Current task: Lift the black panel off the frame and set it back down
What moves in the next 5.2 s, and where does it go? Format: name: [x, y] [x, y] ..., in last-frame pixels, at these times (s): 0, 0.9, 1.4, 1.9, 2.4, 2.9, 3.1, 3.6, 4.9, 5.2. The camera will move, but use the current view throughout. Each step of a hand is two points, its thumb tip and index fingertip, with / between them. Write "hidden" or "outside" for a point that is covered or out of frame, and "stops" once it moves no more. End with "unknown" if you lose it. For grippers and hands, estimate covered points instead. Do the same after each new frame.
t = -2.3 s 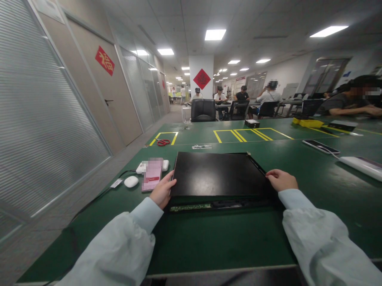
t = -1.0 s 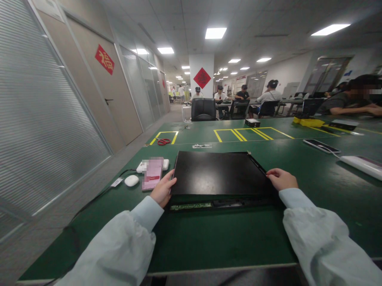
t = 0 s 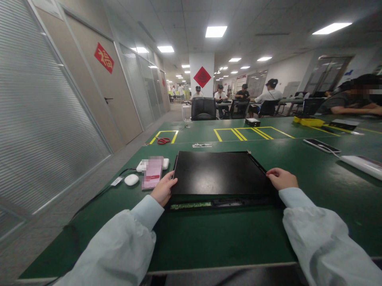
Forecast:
left hand: [179, 180]/[180, 170] [179, 180]/[179, 170] [178, 181]/[179, 170] [179, 181]/[178, 172] [177, 182]/[175, 175] [177, 185]/[176, 179] [177, 185]/[176, 180] [180, 188]/[178, 176] [180, 201]/[188, 189] [181, 195]/[183, 179]

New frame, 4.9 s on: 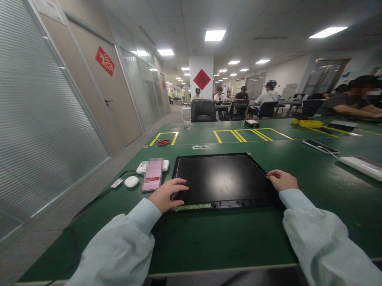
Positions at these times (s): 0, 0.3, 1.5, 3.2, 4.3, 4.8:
black flat panel: [219, 176] [219, 176] [219, 176] [218, 173] [218, 164] [223, 161]
left hand: [181, 203]/[188, 191] [182, 197]/[183, 181] [170, 192]/[177, 178] [181, 179]/[181, 176] [180, 177]/[178, 163] [172, 171]/[173, 163]
right hand: [269, 177]/[267, 177] [269, 177]/[267, 177] [270, 179]/[266, 176] [270, 178]/[266, 177] [266, 172]/[266, 172] [276, 168]/[267, 167]

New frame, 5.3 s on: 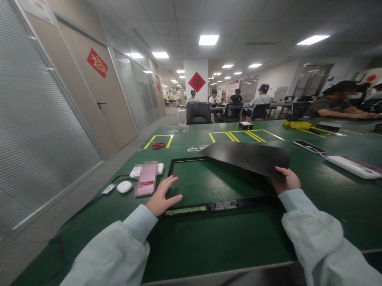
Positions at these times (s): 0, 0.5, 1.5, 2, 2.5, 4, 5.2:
black flat panel: [252, 161] [283, 159] [278, 158] [252, 156] [217, 173] [210, 176] [211, 176]
left hand: [180, 196]/[178, 179] [184, 221]/[187, 192] [184, 221]/[187, 193] [174, 182]/[171, 173] [168, 182]/[171, 172] [170, 182]/[168, 176] [170, 185]/[173, 172]

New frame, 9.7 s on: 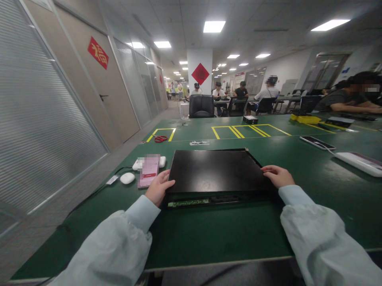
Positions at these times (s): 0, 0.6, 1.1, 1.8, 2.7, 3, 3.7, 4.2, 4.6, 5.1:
left hand: [177, 181]/[174, 171] [178, 179]/[175, 168] [180, 180]/[177, 169] [177, 182]/[173, 174] [173, 182]/[174, 178] [173, 183]/[174, 179] [176, 185]/[176, 175] [173, 184]/[174, 174] [169, 183]/[174, 172] [170, 179]/[171, 168]

